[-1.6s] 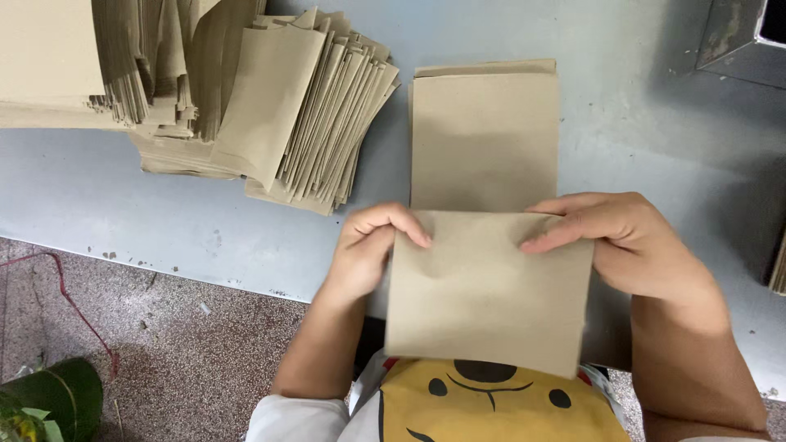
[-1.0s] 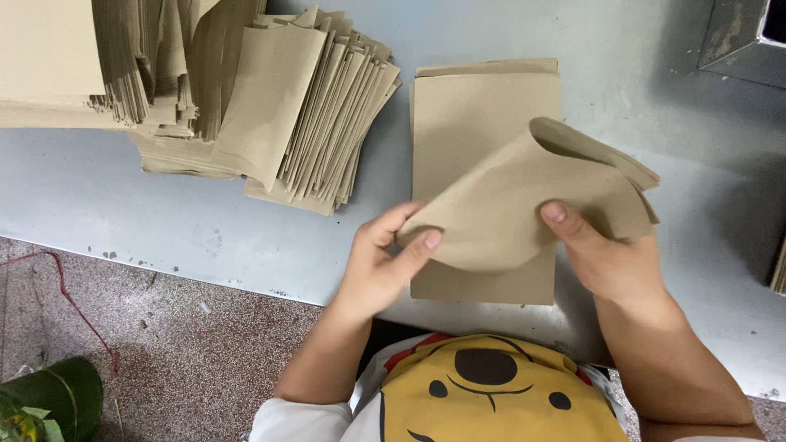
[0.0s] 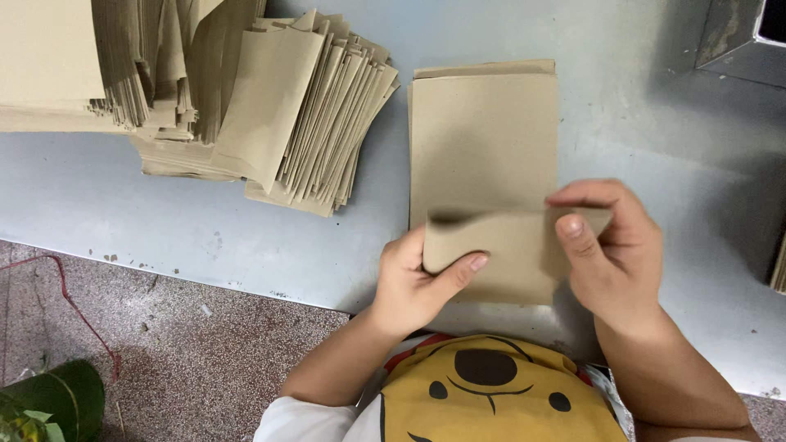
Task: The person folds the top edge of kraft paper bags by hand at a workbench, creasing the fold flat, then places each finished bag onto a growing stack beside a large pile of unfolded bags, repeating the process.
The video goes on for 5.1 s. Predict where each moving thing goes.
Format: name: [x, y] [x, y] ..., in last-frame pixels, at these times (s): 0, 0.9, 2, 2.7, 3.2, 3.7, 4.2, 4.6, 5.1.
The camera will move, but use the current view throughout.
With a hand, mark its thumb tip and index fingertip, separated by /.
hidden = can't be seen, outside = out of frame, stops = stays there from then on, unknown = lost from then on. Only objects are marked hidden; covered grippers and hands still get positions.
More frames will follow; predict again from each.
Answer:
kraft paper bag: [513, 243] [503, 305] [274, 91] [268, 95] stops
kraft paper bag: [484, 153] [484, 153] [484, 153] [484, 153] [484, 153] [483, 183] [471, 249] [486, 237] [492, 307]
left hand: [478, 262]/[470, 240] [489, 297]/[490, 291] [323, 140]/[294, 108] [460, 287]/[458, 275] [444, 312]/[449, 275] [434, 295]/[437, 284] [451, 266]/[450, 231] [460, 243]/[462, 230] [496, 300]/[481, 294]
right hand: [564, 221]/[557, 207] [527, 259]/[536, 256] [488, 312]/[485, 282] [501, 295]/[495, 279] [497, 317]/[499, 291] [496, 302]/[488, 280] [526, 247]/[543, 202] [541, 227]/[534, 206] [507, 261]/[514, 251]

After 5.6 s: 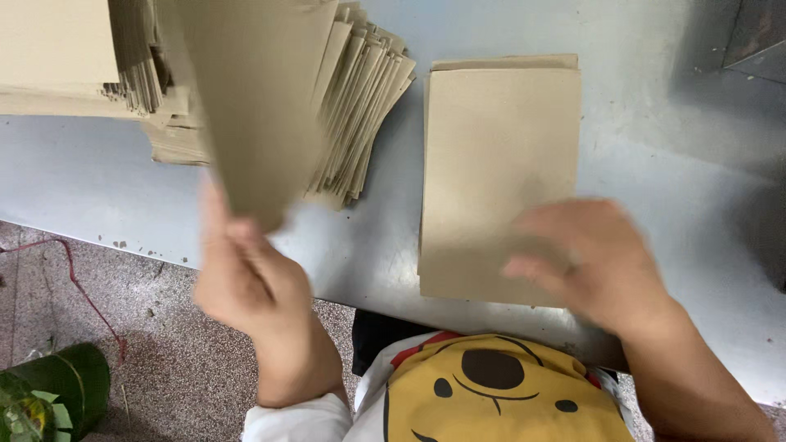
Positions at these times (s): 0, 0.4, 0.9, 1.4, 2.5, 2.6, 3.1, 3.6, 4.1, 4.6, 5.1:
kraft paper bag: [255, 104] [280, 80] [284, 87] [284, 87] [284, 87] [284, 87] hidden hidden hidden hidden hidden
kraft paper bag: [501, 182] [501, 182] [487, 229] [515, 239] [544, 265] [490, 227] [285, 83] stops
left hand: [244, 224]/[218, 187] [331, 149]/[285, 108] [425, 273]/[382, 176] [486, 256]/[491, 235] [455, 293]/[487, 269] [402, 269]/[433, 233] [339, 146]/[305, 110] [400, 195]/[386, 169] [457, 293]/[461, 279] [453, 296]/[458, 285] [462, 309]/[448, 294]
right hand: [510, 269]/[527, 225] [498, 315]/[496, 276] [558, 272]/[547, 262] [564, 233]/[553, 217] [648, 200]/[660, 191] [634, 194]/[657, 175] [495, 310]/[492, 279] [504, 305]/[496, 279] [491, 309]/[482, 272] [497, 308]/[488, 274] [505, 315]/[498, 280]

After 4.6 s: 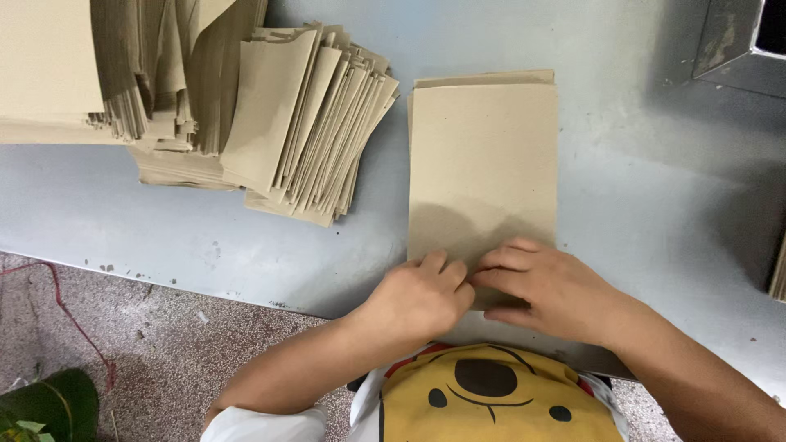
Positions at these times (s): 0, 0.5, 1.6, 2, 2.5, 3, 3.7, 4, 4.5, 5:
kraft paper bag: [481, 194] [483, 193] [518, 213] [511, 212] [508, 340] [406, 248] [264, 120] stops
left hand: [446, 307]/[450, 297] [456, 320]/[441, 305] [500, 233]/[484, 212] [481, 229]/[457, 196] [526, 314]/[523, 296] [296, 228]/[282, 217] [442, 291]/[432, 264] [466, 291]/[455, 282] [463, 309]/[462, 277] [449, 318]/[459, 278]
right hand: [490, 318]/[480, 284] [498, 325]/[490, 290] [584, 217]/[607, 142] [553, 213]/[549, 188] [532, 272]/[537, 265] [551, 254]/[576, 223] [509, 319]/[497, 283] [505, 300]/[504, 287] [500, 314]/[494, 300] [507, 319]/[498, 286]

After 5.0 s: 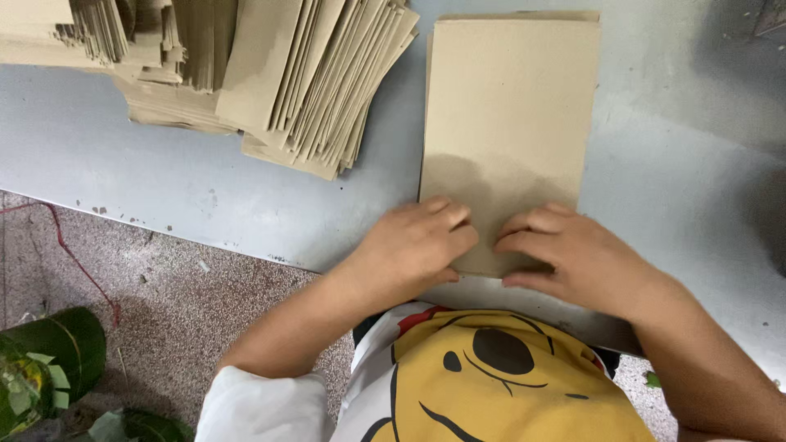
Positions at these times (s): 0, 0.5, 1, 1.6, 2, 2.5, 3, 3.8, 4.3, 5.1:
kraft paper bag: [508, 147] [508, 147] [506, 141] [476, 188] [511, 214] [522, 219] [543, 277] [261, 40] stops
left hand: [451, 283]/[465, 243] [453, 270]/[460, 246] [456, 265]/[453, 257] [475, 265]/[448, 165] [492, 229]/[468, 208] [476, 226]/[457, 193] [528, 281]/[525, 271] [317, 121]/[270, 74] [448, 292]/[453, 260] [456, 257]/[467, 233]
right hand: [509, 287]/[503, 253] [511, 285]/[503, 252] [507, 282]/[495, 250] [534, 265]/[523, 250] [559, 208]/[551, 180] [539, 220]/[542, 203] [592, 249]/[604, 241] [491, 285]/[477, 250] [519, 279]/[498, 254] [499, 283]/[489, 242]

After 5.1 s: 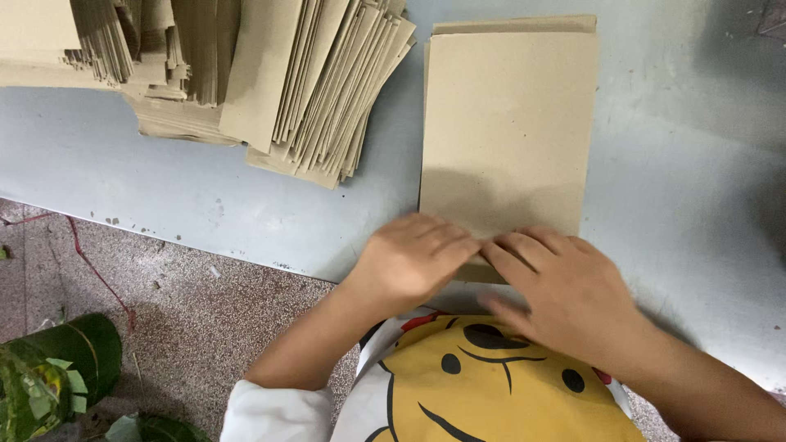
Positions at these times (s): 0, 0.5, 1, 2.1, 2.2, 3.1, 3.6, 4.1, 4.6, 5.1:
kraft paper bag: [507, 150] [529, 228] [519, 209] [187, 45] [241, 41] [258, 57] stops
kraft paper bag: hidden [505, 157] [505, 157] [505, 157] [505, 157] [505, 157] [505, 157] [505, 157] [505, 149] [507, 140]
left hand: [460, 261]/[470, 238] [492, 256]/[489, 212] [468, 226]/[470, 198] [228, 125]/[208, 74] [267, 116]/[260, 62] [459, 280]/[455, 274] [456, 287]/[448, 258] [446, 295]/[461, 282] [464, 271]/[450, 258] [474, 243]/[476, 220]
right hand: [504, 287]/[493, 246] [563, 238]/[628, 156] [540, 219]/[549, 187] [506, 303]/[499, 253] [505, 294]/[498, 253] [513, 296]/[499, 247] [519, 297]/[501, 251] [527, 282]/[507, 257] [529, 267]/[503, 247] [527, 260]/[505, 234]

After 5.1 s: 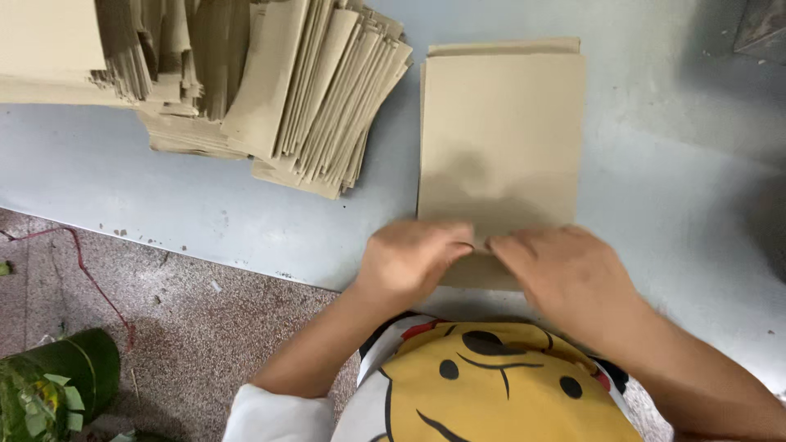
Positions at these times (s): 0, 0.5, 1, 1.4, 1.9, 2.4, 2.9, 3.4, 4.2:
kraft paper bag: [501, 153] [520, 215] [501, 220] [530, 284] [169, 95] [267, 75] stops
kraft paper bag: hidden [497, 165] [497, 165] [497, 165] [497, 165] [497, 165] [497, 165] [497, 170] [503, 214]
left hand: [472, 253]/[472, 230] [490, 243]/[476, 212] [453, 211]/[456, 196] [504, 276]/[491, 279] [211, 226]/[162, 192] [366, 170]/[333, 117] [454, 292]/[461, 263] [448, 284]/[460, 267] [472, 239]/[470, 218]
right hand: [524, 270]/[501, 244] [568, 210]/[613, 139] [549, 205]/[542, 177] [585, 213]/[582, 205] [525, 279]/[528, 252] [515, 287]/[510, 271] [501, 302]/[496, 262] [495, 301]/[493, 254] [559, 229]/[581, 164]

